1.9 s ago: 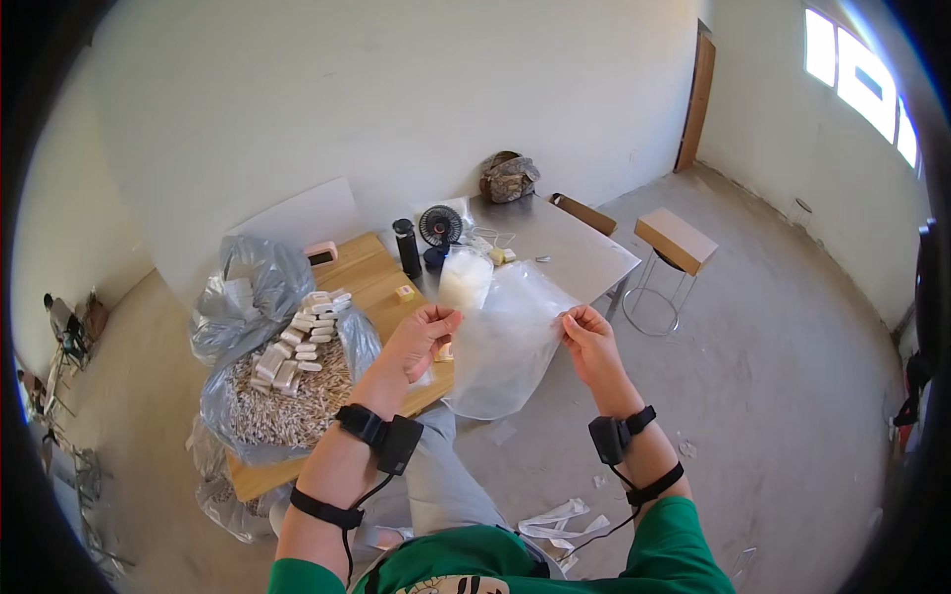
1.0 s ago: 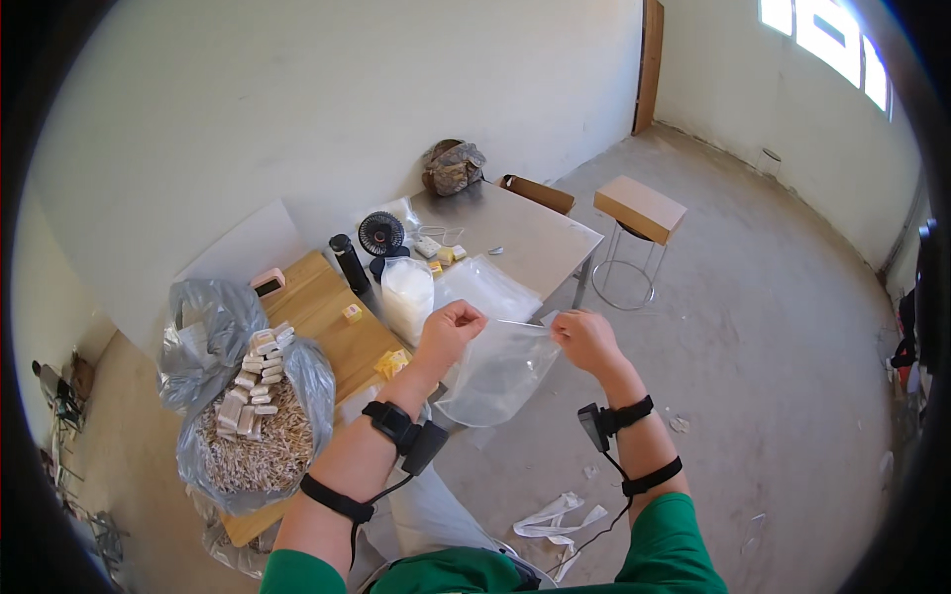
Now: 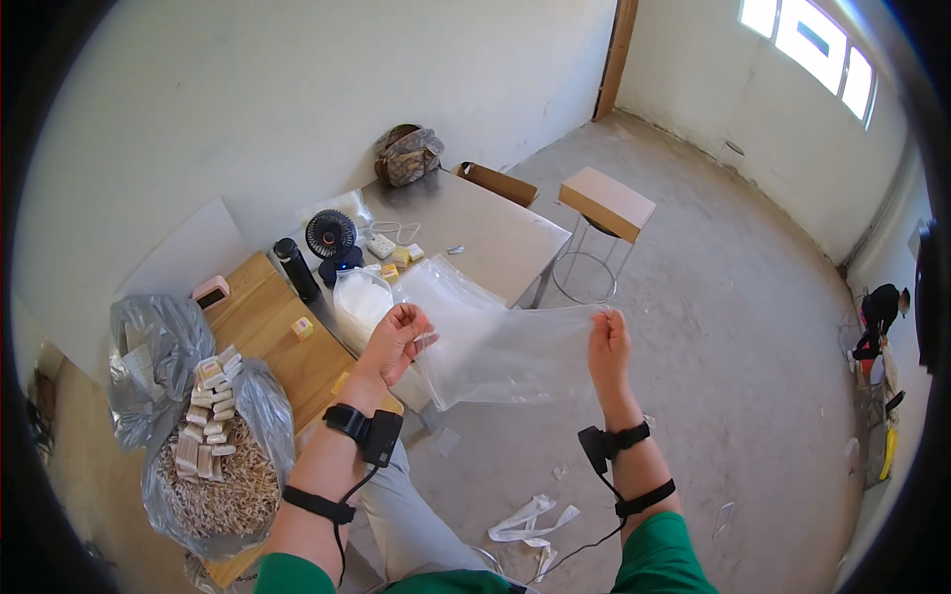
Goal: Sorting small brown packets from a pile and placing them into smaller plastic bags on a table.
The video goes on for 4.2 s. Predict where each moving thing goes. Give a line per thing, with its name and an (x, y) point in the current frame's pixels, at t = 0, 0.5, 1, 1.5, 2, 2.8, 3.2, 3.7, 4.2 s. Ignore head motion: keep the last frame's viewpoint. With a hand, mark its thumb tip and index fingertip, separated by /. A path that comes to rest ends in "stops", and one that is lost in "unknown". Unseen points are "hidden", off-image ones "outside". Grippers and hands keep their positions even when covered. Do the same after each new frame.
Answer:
large clear plastic bag: (513, 353) (489, 320) (468, 298) (447, 308) (446, 318) stops
brown cotton swab packet: hidden hidden hidden hidden hidden hidden hidden (212, 371) (184, 394)
left hand: (424, 317)/(423, 318) (438, 327)/(436, 339) (415, 287)/(410, 269) (407, 367)/(416, 347) (268, 443)/(252, 421) (259, 524)/(231, 508) (241, 505)/(215, 488) (248, 497)/(222, 482) (244, 496)/(221, 483)
right hand: (598, 315)/(597, 322) (557, 338)/(549, 350) (516, 336)/(508, 346) (461, 343)/(483, 337) (438, 354)/(448, 330) (307, 468)/(301, 453) (238, 369)/(238, 348) (212, 382)/(219, 356) (192, 449)/(182, 427)

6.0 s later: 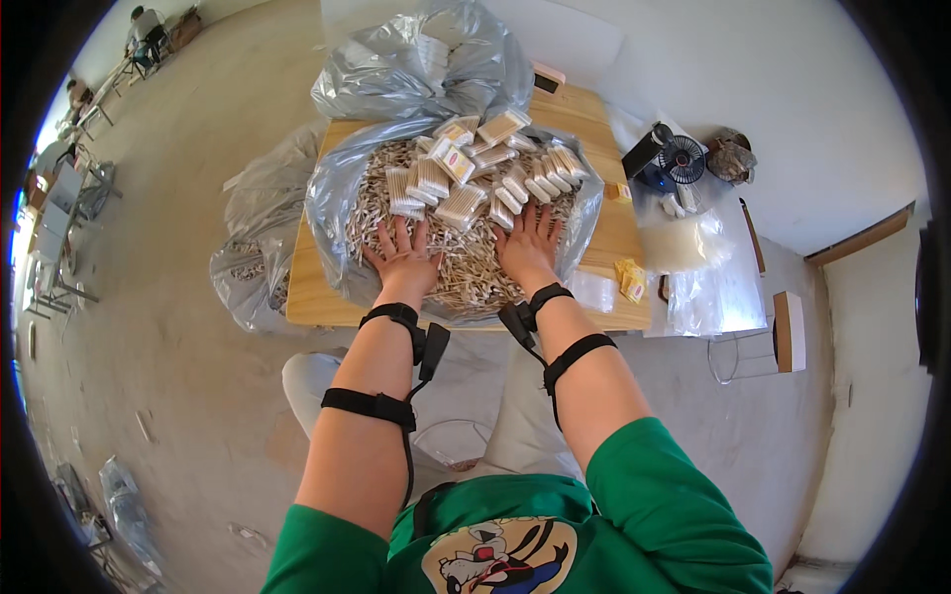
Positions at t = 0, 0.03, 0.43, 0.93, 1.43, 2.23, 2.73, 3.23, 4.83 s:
small clear cotton swab packet: hidden hidden hidden hidden hidden (498, 211) (514, 195) (513, 224) (514, 239)
right hand: (501, 228)/(523, 206) (501, 228)/(523, 206) (502, 230)/(524, 208) (502, 231)/(525, 209) (502, 234)/(526, 209) (502, 227)/(514, 209) (537, 193)/(540, 187) (537, 219)/(531, 220) (523, 243)/(532, 227)

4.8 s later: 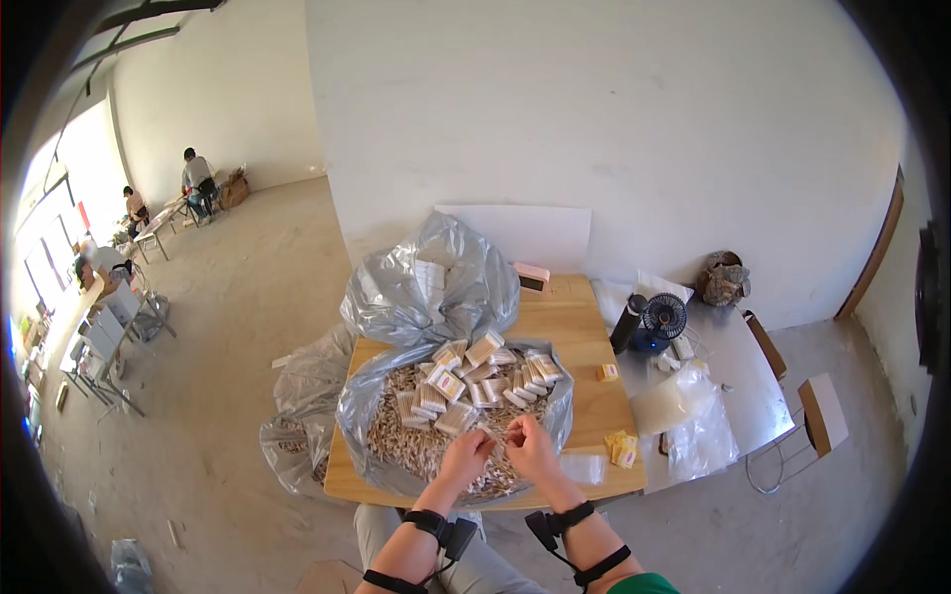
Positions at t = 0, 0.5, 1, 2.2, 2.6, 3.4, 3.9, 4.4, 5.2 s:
small clear cotton swab packet: (498, 440) (495, 431) (500, 439) (495, 439) (496, 431) (492, 452) (466, 441) (476, 443) (491, 459)
small yellow label card: hidden hidden hidden hidden hidden hidden (470, 443) (480, 443) (627, 458)
left hand: (495, 443)/(487, 446) (497, 443)/(492, 444) (494, 442)/(488, 444) (500, 442)/(489, 438) (482, 425)/(478, 428) (478, 433)/(472, 442) (444, 424)/(441, 432) (459, 424)/(454, 424) (473, 438)/(472, 446)
right hand: (505, 442)/(512, 429) (501, 445)/(505, 431) (510, 436)/(514, 424) (503, 432)/(501, 428) (513, 420)/(511, 415) (512, 433)/(509, 443) (525, 420)/(529, 418) (484, 453)/(485, 431) (632, 460)/(632, 456)

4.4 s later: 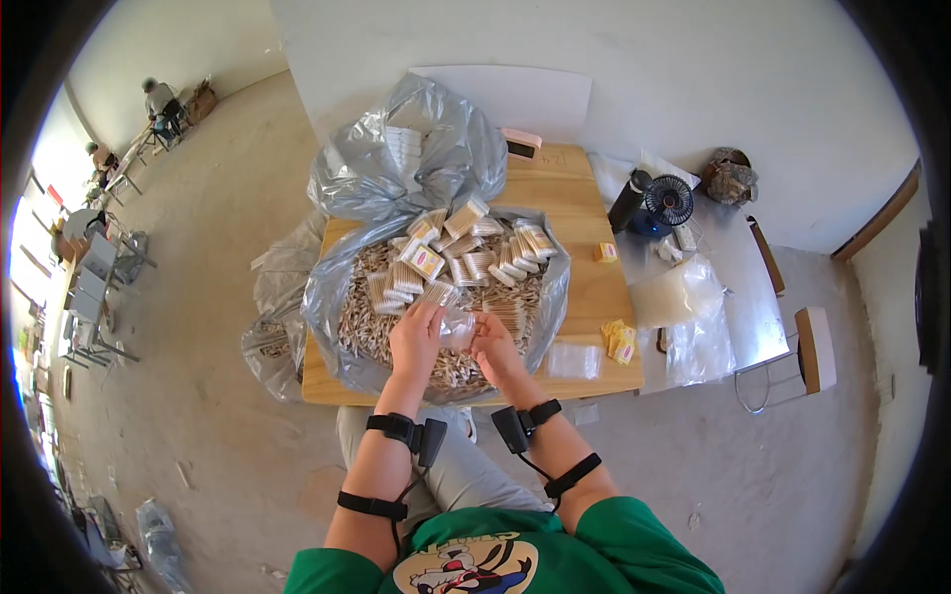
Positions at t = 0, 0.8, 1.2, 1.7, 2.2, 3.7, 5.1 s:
small clear cotton swab packet: (458, 330) (482, 348) (527, 362) (569, 360) stops
small clear cotton swab packet: (438, 296) (438, 296) (438, 296) (438, 296) (436, 300) (452, 360) (470, 349)
small yellow label card: (462, 330) (623, 352) (617, 349) (619, 346) hidden hidden hidden
left hand: (436, 309)/(431, 310) (454, 325)/(453, 334) (506, 339)/(503, 347) (499, 336)/(496, 344) (433, 317)/(419, 299) (451, 338)/(457, 348) (470, 346)/(460, 343)
right hand: (467, 341)/(467, 316) (628, 354)/(628, 350) (620, 359)/(619, 350) (589, 364)/(603, 352) (545, 369)/(553, 344) (464, 352)/(457, 342) (483, 339)/(482, 330)

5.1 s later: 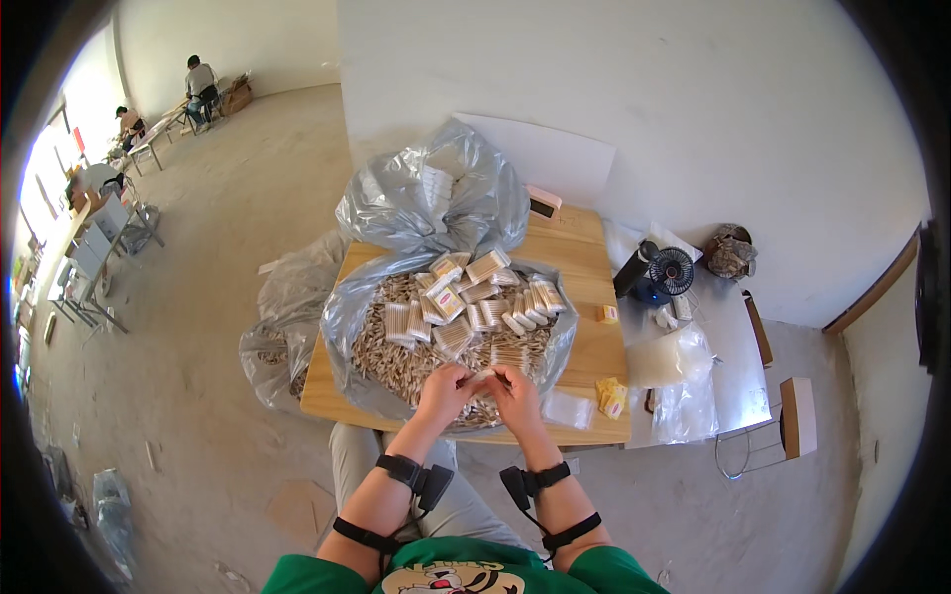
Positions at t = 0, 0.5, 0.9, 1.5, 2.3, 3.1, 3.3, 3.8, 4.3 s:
small clear cotton swab packet: (478, 386) (485, 369) (487, 377) (475, 371) (480, 369) (519, 415) (538, 422) (559, 406) (570, 410)
small yellow label card: hidden hidden (489, 376) (479, 369) (500, 383) (615, 404) stops
left hand: (478, 383)/(469, 380) (475, 362)/(468, 365) (471, 361)/(464, 370) (450, 354)/(445, 363) (461, 348)/(456, 349) (510, 388)/(504, 396) (533, 400)/(526, 406) (464, 369)/(461, 371) (458, 348)/(452, 328)
right hand: (492, 378)/(492, 370) (501, 360)/(501, 357) (508, 364)/(506, 369) (517, 354)/(520, 367) (510, 377)/(505, 372) (612, 406)/(623, 403) (567, 419)/(574, 410) (572, 411)/(587, 395) (541, 412)/(555, 388)

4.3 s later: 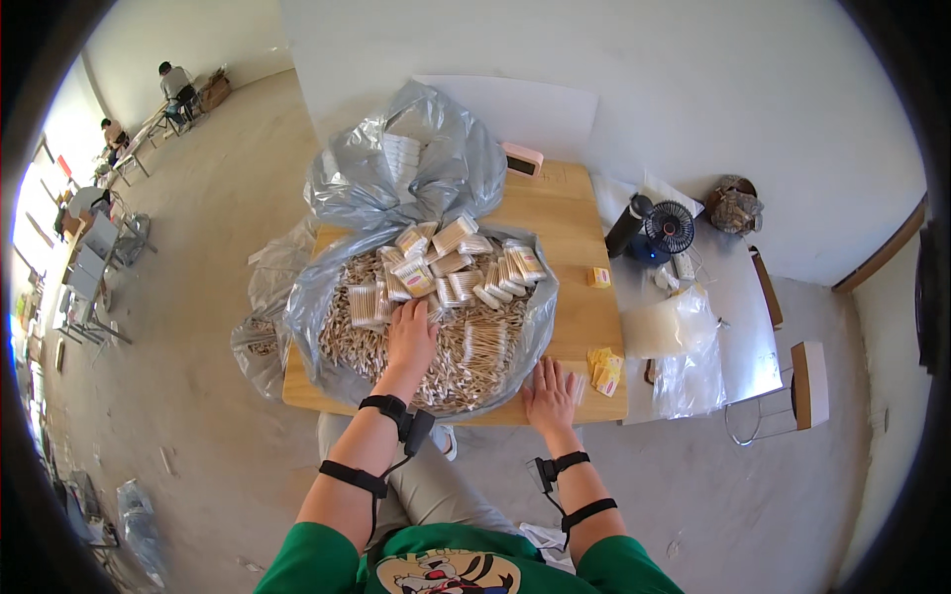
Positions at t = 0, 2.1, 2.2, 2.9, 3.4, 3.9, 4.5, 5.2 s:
small clear cotton swab packet: (426, 307) (445, 367) (448, 365) (451, 364) (452, 361) (451, 359) (455, 356) (420, 352)
left hand: (434, 326)/(425, 304) (451, 384)/(442, 383) (451, 385)/(442, 383) (455, 362)/(443, 362) (444, 352)/(437, 353) (445, 351)/(438, 355) (434, 341)/(438, 352) (396, 334)/(391, 349)
right hand: (530, 388)/(544, 361) (469, 369)/(464, 359) (473, 367)/(469, 357) (460, 351)/(461, 341) (463, 344)/(466, 346) (462, 339)/(463, 341) (480, 334)/(479, 341) (483, 335)/(498, 329)

